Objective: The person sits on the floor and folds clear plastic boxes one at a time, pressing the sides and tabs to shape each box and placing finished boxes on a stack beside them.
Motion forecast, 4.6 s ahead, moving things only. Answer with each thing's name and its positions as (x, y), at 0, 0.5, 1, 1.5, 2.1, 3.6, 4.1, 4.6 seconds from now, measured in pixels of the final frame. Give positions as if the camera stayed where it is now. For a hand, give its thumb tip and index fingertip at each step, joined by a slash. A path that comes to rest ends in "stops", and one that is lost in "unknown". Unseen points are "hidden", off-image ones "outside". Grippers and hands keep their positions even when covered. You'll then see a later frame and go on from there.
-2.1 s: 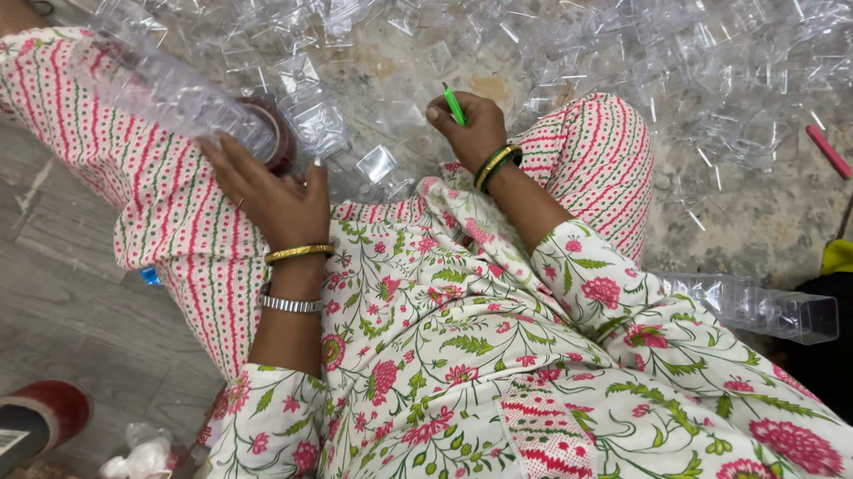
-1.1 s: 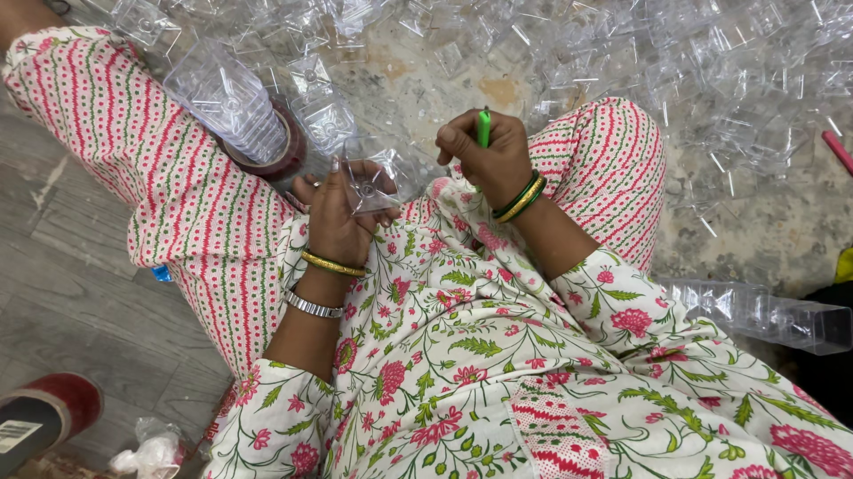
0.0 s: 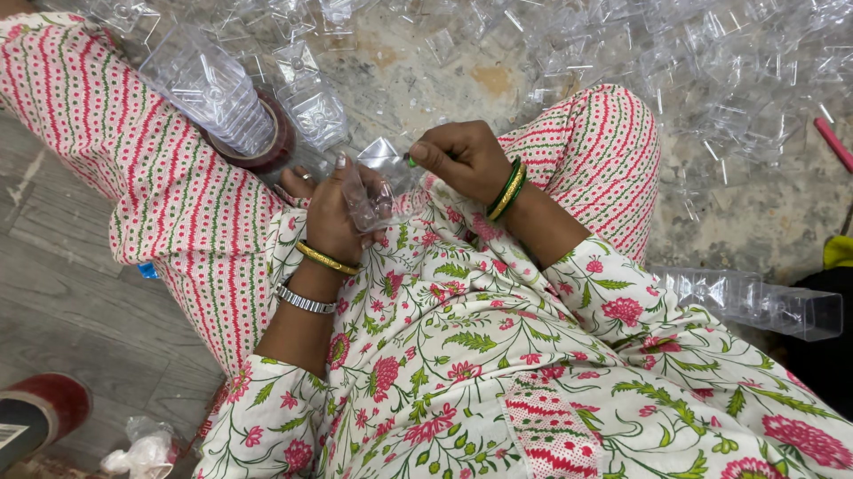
green craft knife: (412, 161) (410, 159) (417, 158) (392, 153) (449, 132) (471, 143) (463, 117) (428, 143)
clear plastic box: (375, 180) (375, 180) (367, 170) (376, 169) (383, 164) (398, 161) (395, 160) (384, 154)
left hand: (337, 156)/(380, 187) (347, 164)/(378, 189) (297, 152)/(325, 158) (337, 162)/(352, 172) (322, 155)/(330, 140) (346, 148)/(376, 148) (341, 156)/(369, 148) (357, 163)/(356, 135)
right hand: (414, 151)/(421, 163) (416, 158)/(424, 162) (422, 144)/(420, 173) (401, 151)/(406, 163) (419, 145)/(418, 141) (440, 175)/(437, 165) (472, 107)/(443, 127) (434, 133)/(430, 165)

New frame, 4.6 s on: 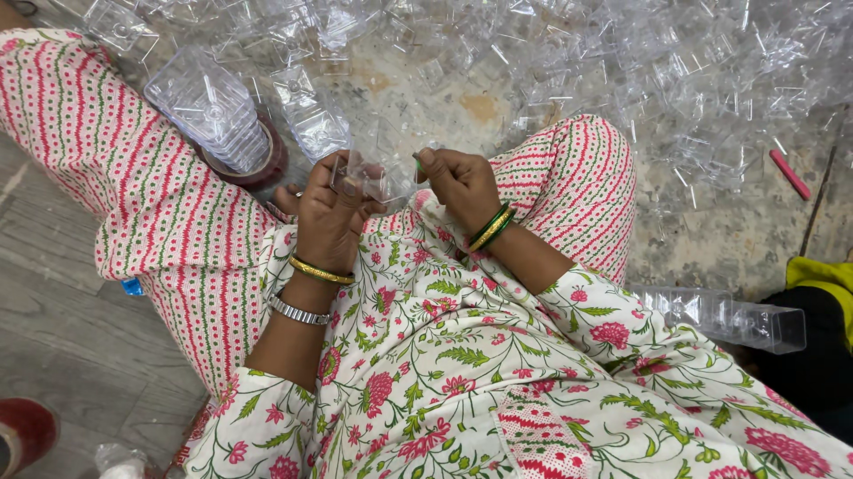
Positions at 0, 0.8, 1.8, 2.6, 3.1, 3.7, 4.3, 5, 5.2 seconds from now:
green craft knife: (420, 164) (452, 161) (440, 196) (446, 183) (438, 201) (431, 207) (423, 217) (434, 202) (431, 206)
clear plastic box: (377, 173) (398, 175) (392, 188) (391, 182) (397, 179) (396, 177) (387, 179) (394, 174) (393, 177)
left hand: (352, 181)/(350, 154) (405, 205)/(373, 170) (374, 198)/(379, 187) (370, 195)/(366, 180) (369, 198)/(367, 184) (368, 190)/(366, 187) (354, 188)/(352, 187) (359, 192)/(365, 194) (362, 194)/(368, 199)
right hand: (426, 154)/(421, 185) (429, 170)/(416, 158) (414, 214)/(410, 204) (418, 195)/(416, 187) (413, 215)/(409, 202) (414, 210)/(406, 198) (420, 213)/(400, 202) (417, 203)/(402, 190) (425, 206)/(398, 193)

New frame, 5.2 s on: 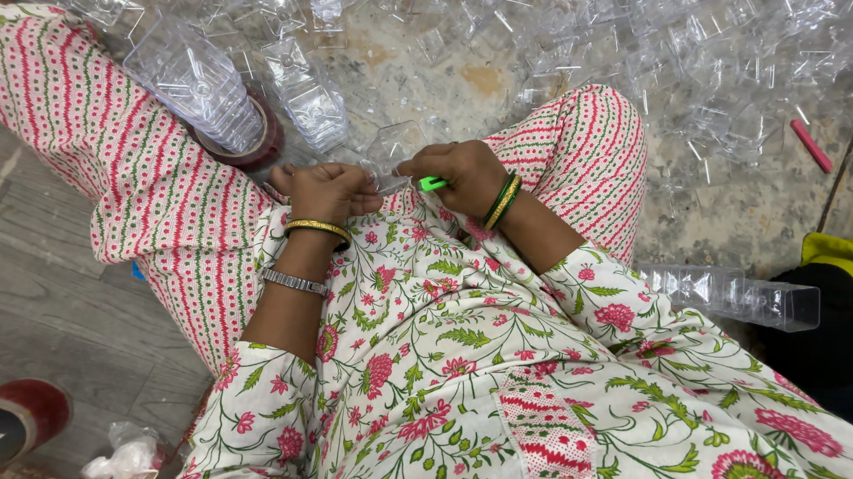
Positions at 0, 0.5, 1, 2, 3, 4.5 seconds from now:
green craft knife: (432, 184) (456, 151) (463, 145) (459, 146) (444, 171) (391, 92)
left hand: (362, 173)/(368, 179) (351, 152)/(363, 162) (362, 160)/(369, 159) (384, 186)/(390, 181) (378, 175)/(377, 155) (371, 157)/(320, 127)
right hand: (426, 184)/(398, 171) (424, 161)/(416, 153) (426, 146)/(418, 147) (427, 174)/(424, 165) (420, 187)/(417, 177) (368, 129)/(372, 31)

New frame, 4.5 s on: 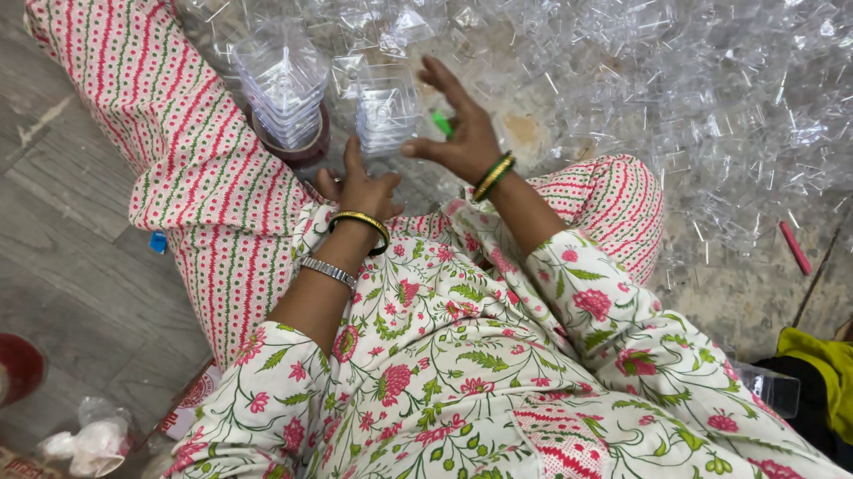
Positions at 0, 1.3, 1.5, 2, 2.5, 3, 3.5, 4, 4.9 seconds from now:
green craft knife: (443, 125) (444, 99) (465, 97) stops
short stack of clear plastic boxes: (384, 109) (406, 130) (399, 139) (520, 149) (694, 261) (689, 247) (696, 235) stops
left hand: (399, 178)/(356, 139) (404, 188)/(364, 138) (395, 196)/(365, 131) (362, 176)/(365, 154) (360, 174)/(365, 169) (363, 177)/(365, 173) (382, 180)/(380, 187) (378, 176)/(383, 185) (393, 171)/(385, 176)
right hand: (410, 153)/(434, 68) (432, 167)/(450, 79) (402, 190)/(408, 113) (458, 171)/(497, 120) (645, 247)/(699, 252) (637, 230)/(704, 257) (639, 204)/(641, 204) (468, 152)/(475, 146) (426, 182)/(414, 170)

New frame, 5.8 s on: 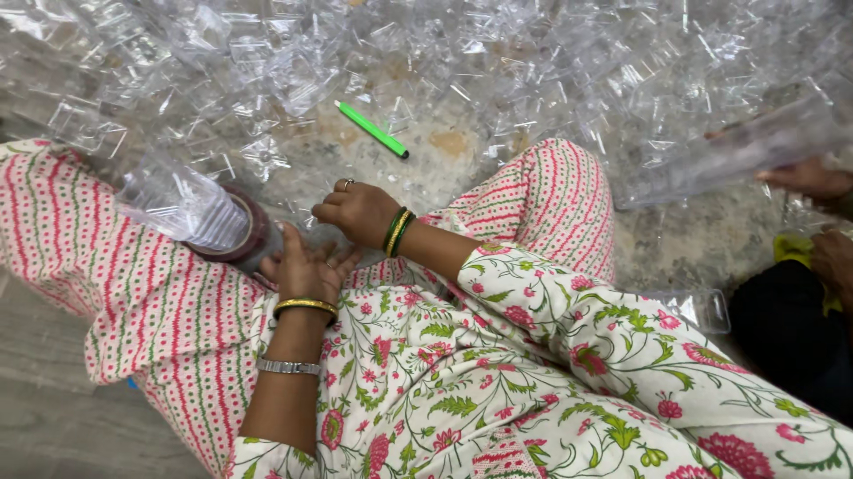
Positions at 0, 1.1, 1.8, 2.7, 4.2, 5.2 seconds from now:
clear plastic box: hidden hidden (390, 198) (373, 213) (371, 210) (346, 216)
left hand: (279, 227)/(304, 231) (294, 210)/(324, 215) (377, 240)/(342, 196) (373, 237)/(357, 208) (336, 217)/(346, 222) (288, 194)/(316, 181)
right hand: (331, 222)/(316, 214) (382, 193)/(349, 162) (405, 179)/(391, 183) (404, 178)/(391, 162) (393, 199)/(376, 178) (372, 233)/(335, 199)

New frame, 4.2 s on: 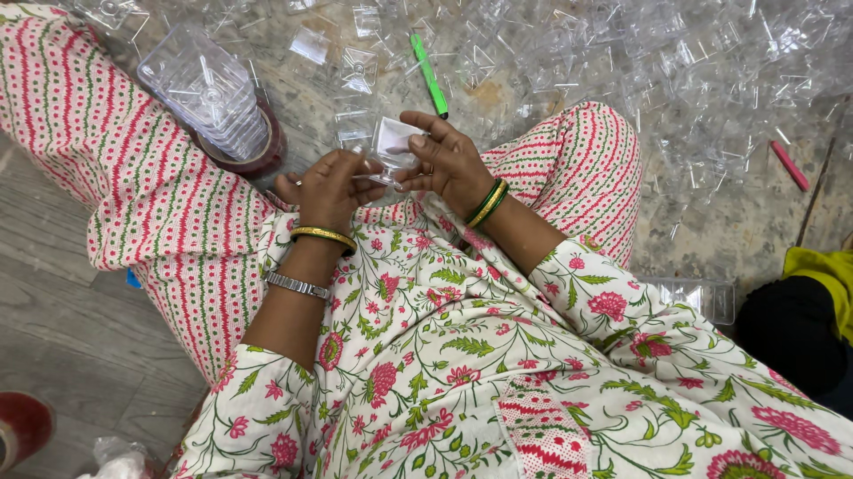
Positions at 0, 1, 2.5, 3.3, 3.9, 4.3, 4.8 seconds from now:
clear plastic box: (393, 150) (365, 154) hidden hidden hidden hidden hidden
clear plastic box: hidden hidden hidden (401, 152) (367, 163) (360, 173) (353, 173)
left hand: (356, 152)/(365, 159) (310, 118)/(339, 114) (301, 129)/(336, 128) (379, 171)/(384, 157) (334, 148)/(336, 144) (322, 150)/(345, 163) (310, 136)/(351, 160)
right hand: (419, 140)/(403, 118) (389, 177)/(358, 133) (424, 98)/(415, 81) (411, 144)/(403, 139) (406, 152)/(397, 121) (386, 165)/(390, 174) (442, 132)/(434, 113)

